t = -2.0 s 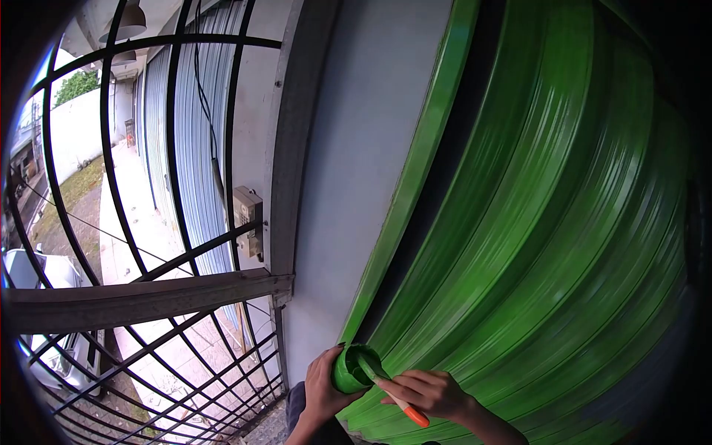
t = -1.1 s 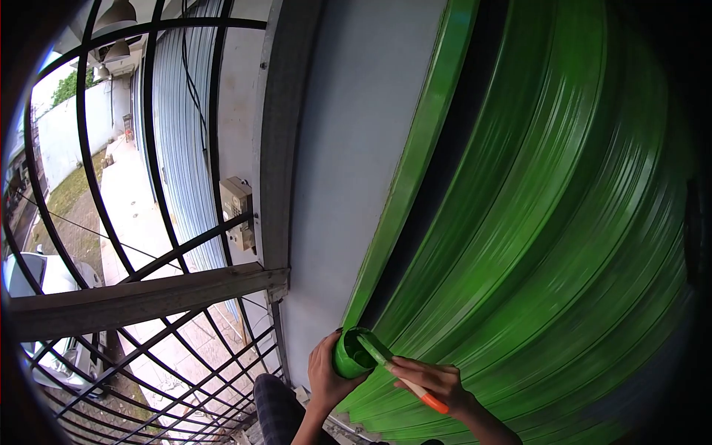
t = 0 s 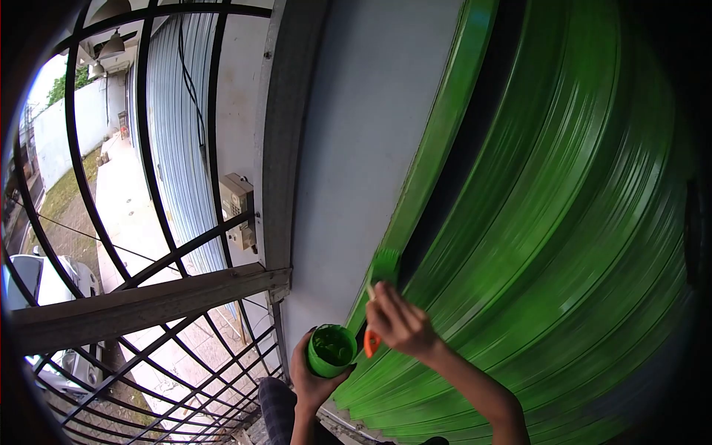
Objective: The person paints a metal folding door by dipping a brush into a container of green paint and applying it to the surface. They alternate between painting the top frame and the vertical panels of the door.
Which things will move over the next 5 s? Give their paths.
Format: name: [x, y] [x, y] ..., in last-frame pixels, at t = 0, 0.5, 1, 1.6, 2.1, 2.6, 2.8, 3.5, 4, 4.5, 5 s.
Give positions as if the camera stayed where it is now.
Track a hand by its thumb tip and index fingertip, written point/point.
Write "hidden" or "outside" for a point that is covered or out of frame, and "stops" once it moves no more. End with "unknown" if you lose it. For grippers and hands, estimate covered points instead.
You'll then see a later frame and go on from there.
green paint container: [332, 350] [286, 356] [283, 356] [280, 359] [282, 359] [279, 363] [295, 365] [327, 373] [355, 393] [444, 435] [453, 442]
paintbrush with orange-tipped handle: [377, 300] [385, 293] [355, 326] [342, 328] [370, 219] [395, 199] [428, 177] [480, 124] [486, 326] outside outside
left hand: [349, 367]/[310, 336] [311, 370]/[265, 340] [310, 373]/[262, 341] [310, 376]/[260, 341] [306, 377]/[257, 342] [310, 380]/[257, 344] [325, 385]/[272, 345] [354, 396]/[303, 352] [381, 416]/[339, 370] [434, 443]/[451, 408] outside/[468, 414]
right hand: [373, 310]/[376, 305] [380, 297]/[382, 292] [351, 326]/[356, 323] [340, 328]/[343, 326] [364, 226]/[370, 225] [388, 206]/[394, 206] [404, 194]/[423, 189] [462, 139]/[470, 140] [470, 342]/[474, 334] outside outside

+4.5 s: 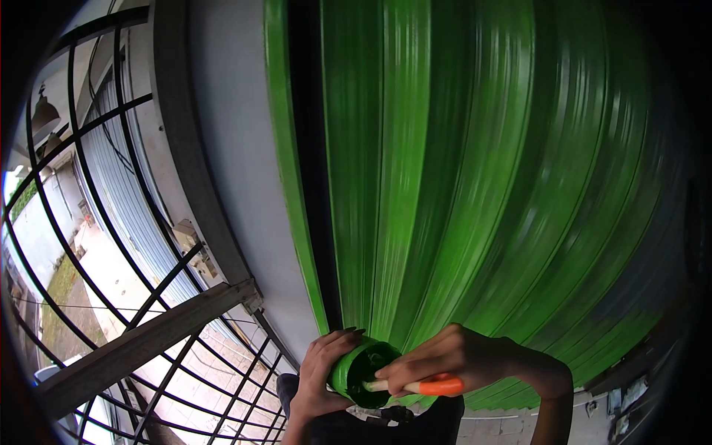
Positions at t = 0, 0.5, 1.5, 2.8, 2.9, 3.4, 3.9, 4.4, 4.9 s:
green paint container: [365, 373] [372, 378] [361, 371] [305, 315] [304, 313] [301, 322] [305, 328] [302, 330] [299, 333]
paintbrush with orange-tipped handle: [403, 385] [402, 397] [422, 352] [335, 317] [331, 315] [291, 229] [273, 180] [263, 149] [264, 225]
left hand: [368, 384]/[350, 342] [377, 389]/[365, 345] [367, 391]/[346, 341] [326, 331]/[285, 297] [324, 329]/[283, 295] [325, 334]/[283, 308] [327, 342]/[288, 314] unknown
right hand: [408, 394]/[388, 388] [408, 399]/[386, 402] [399, 365]/[412, 351] [327, 328]/[321, 308] [322, 327]/[314, 305] [281, 231]/[273, 212] [264, 189]/[269, 178] [251, 155]/[257, 146] [256, 223]/[273, 219]

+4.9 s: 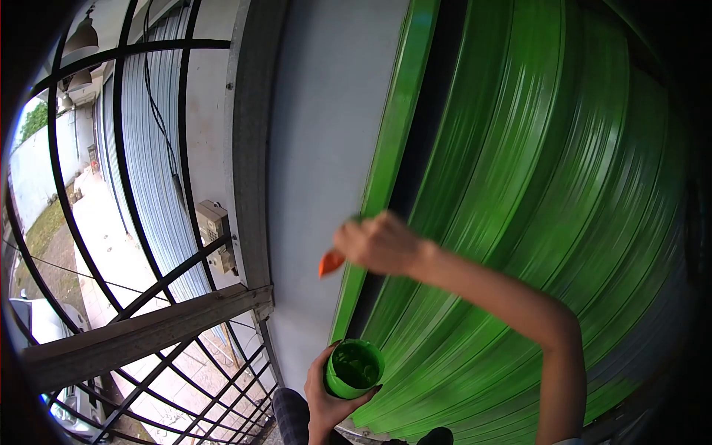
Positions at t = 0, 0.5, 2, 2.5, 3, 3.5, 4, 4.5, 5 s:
green paint container: [354, 369] [358, 371] [377, 377] [385, 378] [380, 375] [382, 382] [440, 391] [454, 403] [464, 415]
paintbrush with orange-tipped handle: [346, 245] [325, 283] [378, 180] [374, 229] [441, 19] [413, 275] [564, 362] [563, 420] [524, 434]
left hand: [377, 386]/[335, 349] [380, 388]/[340, 351] [400, 397]/[361, 355] [407, 399]/[369, 356] [405, 397]/[368, 354] [403, 404]/[369, 359] [452, 416]/[434, 359] [447, 426]/[455, 371] [458, 428]/[478, 383]
right hand: [337, 240]/[359, 241] [321, 273]/[339, 275] [355, 194]/[388, 183] [363, 230]/[388, 216] [410, 25]/[425, 27] [402, 278]/[416, 271] [551, 389]/[543, 371] [548, 433]/[552, 415] [516, 439]/[521, 428]

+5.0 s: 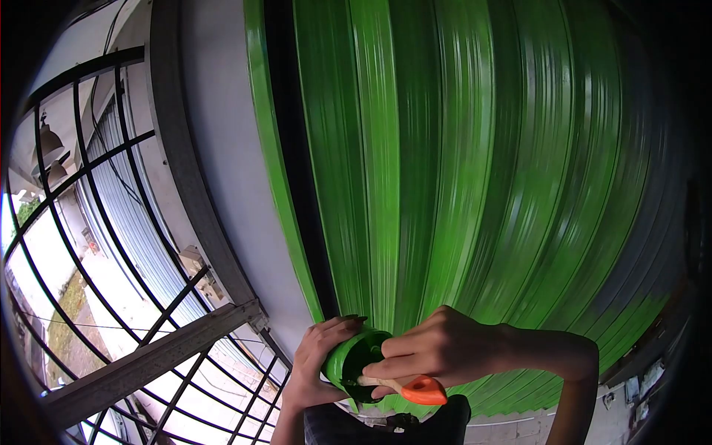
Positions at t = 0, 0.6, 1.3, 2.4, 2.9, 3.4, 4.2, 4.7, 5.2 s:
green paint container: [356, 364] [355, 363] [361, 358] [319, 330] [295, 312] [297, 307] [271, 283] [267, 278] [265, 270]
paintbrush with orange-tipped handle: [396, 383] [391, 381] [401, 320] [364, 325] [321, 322] [325, 311] [289, 293] [287, 287] [263, 237]
left hand: [368, 379]/[350, 331] [368, 376]/[354, 328] [367, 383]/[348, 329] [343, 354]/[304, 305] [318, 341]/[279, 290] [322, 333]/[280, 285] [296, 299]/[254, 264] [291, 294]/[250, 259] [290, 285]/[249, 253]
right hand: [389, 387]/[384, 374] [392, 379]/[395, 374] [388, 327]/[384, 329] [350, 340]/[345, 320] [311, 343]/[287, 319] [321, 325]/[292, 306] [292, 306]/[267, 281] [283, 302]/[267, 278] [255, 248]/[248, 229]

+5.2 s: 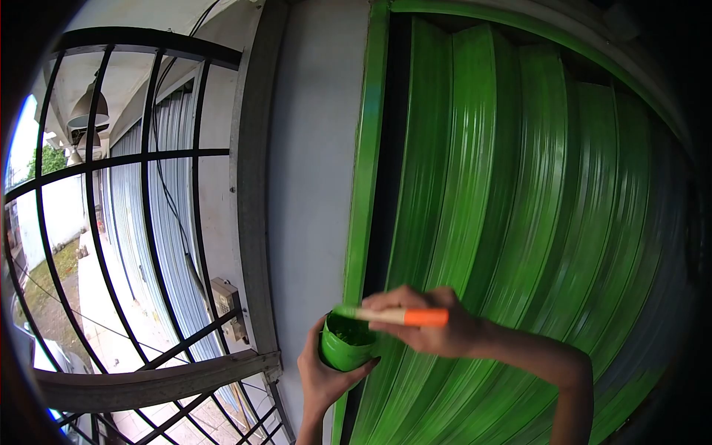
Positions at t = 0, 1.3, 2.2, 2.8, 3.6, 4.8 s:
green paint container: [347, 340] hidden [368, 422] [362, 426] [366, 395] [383, 370]
paintbrush with orange-tipped handle: [389, 316] [345, 184] [347, 243] [342, 314] [384, 11] [367, 59]
right hand: [376, 325]/[375, 306] [339, 189]/[346, 189] [347, 245]/[347, 246] [342, 313]/[342, 316] [372, 24]/[376, 23] [360, 69]/[364, 62]

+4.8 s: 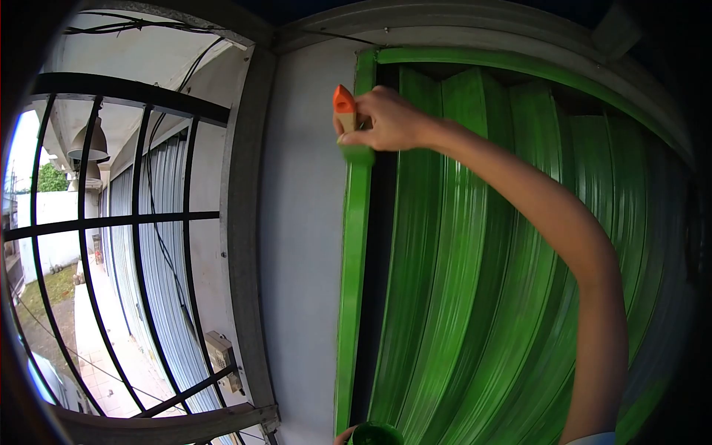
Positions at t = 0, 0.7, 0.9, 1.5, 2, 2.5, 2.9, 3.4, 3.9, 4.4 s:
green paint container: [375, 435] [378, 428] [379, 427] [374, 427] [383, 426] [376, 428] [385, 429] [392, 444] outside outside
paintbrush with orange-tipped handle: [350, 125] [361, 66] [350, 46] [352, 44] [359, 48] [365, 73] [369, 52] [388, 112] [373, 374] [365, 318]
left hand: outside/[360, 430] outside/[365, 424] outside/[365, 423] outside/[361, 425] outside/[368, 423] outside/[362, 423] outside/[371, 425] outside/[379, 433] outside outside
right hand: [344, 137]/[348, 129] [353, 81]/[351, 77] [346, 55]/[347, 52] [349, 55]/[349, 52] [350, 56]/[353, 49] [357, 85]/[360, 77] [361, 67]/[362, 65] [377, 124]/[384, 123] [367, 362]/[367, 367] [356, 320]/[363, 324]

